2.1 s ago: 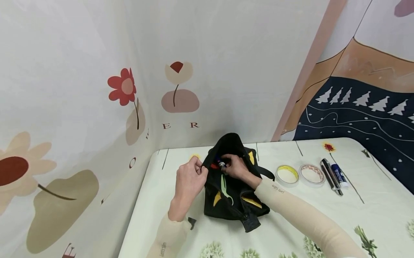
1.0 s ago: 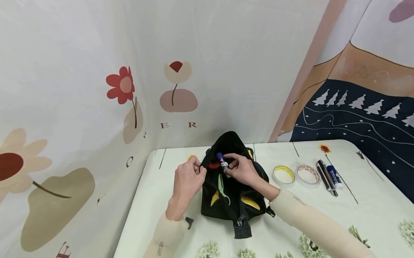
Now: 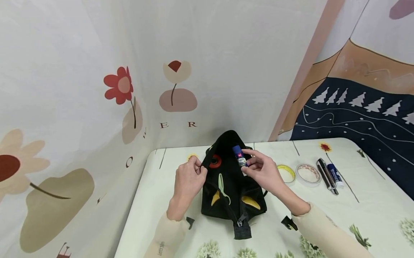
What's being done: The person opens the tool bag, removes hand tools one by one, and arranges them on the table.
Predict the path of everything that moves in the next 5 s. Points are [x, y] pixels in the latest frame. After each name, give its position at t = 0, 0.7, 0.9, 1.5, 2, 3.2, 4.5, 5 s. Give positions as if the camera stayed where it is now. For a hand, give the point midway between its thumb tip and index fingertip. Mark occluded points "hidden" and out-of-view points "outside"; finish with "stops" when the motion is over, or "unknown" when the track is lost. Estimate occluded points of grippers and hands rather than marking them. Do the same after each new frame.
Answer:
blue glue stick: [241, 158] [267, 153] [279, 153] [311, 148] [328, 150] [348, 165] hidden hidden
right hand: [238, 160] [264, 155] [276, 154] [308, 150] [326, 151] [349, 166] unknown

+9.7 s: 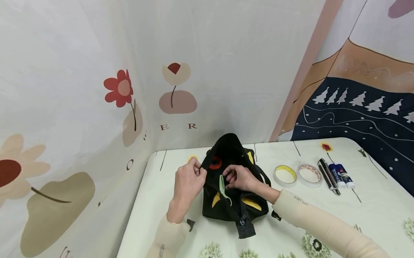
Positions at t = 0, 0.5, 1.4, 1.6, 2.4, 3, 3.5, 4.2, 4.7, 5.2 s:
light green scissors: [223, 188] [223, 188] [223, 187] [222, 187] [222, 188] [224, 181] [228, 174] [245, 161] [260, 156] [280, 159]
right hand: [220, 183] [220, 190] [220, 194] [219, 193] [222, 191] [224, 183] [229, 176] [246, 165] [263, 160] [282, 161]

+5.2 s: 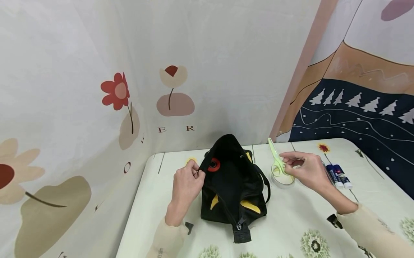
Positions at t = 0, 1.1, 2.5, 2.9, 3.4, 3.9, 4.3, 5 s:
light green scissors: [278, 160] [317, 162] [351, 170] [355, 173] [359, 179] [356, 180] stops
right hand: [280, 162] [320, 166] [355, 176] [360, 179] [365, 183] [362, 185] [360, 184] [352, 175]

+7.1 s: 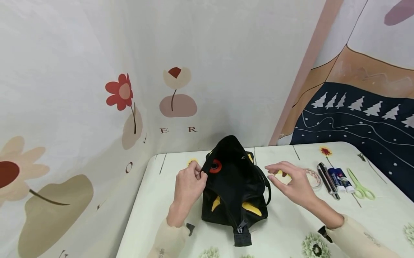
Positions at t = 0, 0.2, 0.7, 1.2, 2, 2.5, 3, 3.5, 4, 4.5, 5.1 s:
red tape roll: [215, 166] [215, 166] [215, 166] [215, 166] [215, 166] [214, 169] [214, 169] [218, 172] [218, 174] [218, 176] [221, 177]
right hand: [263, 174] [253, 173] [232, 175] [219, 170] [213, 168] [211, 171] [210, 171] [211, 174] [210, 174] [211, 175] [214, 175]

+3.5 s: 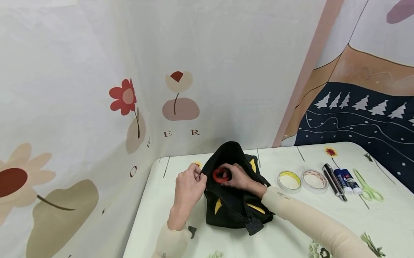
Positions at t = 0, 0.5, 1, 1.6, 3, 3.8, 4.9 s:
red tape roll: [221, 175] [221, 176] [222, 178] [225, 179] [244, 171] [268, 167] [316, 164]
right hand: [215, 177] [214, 177] [214, 178] [217, 177] [239, 170] [264, 166] [313, 163]

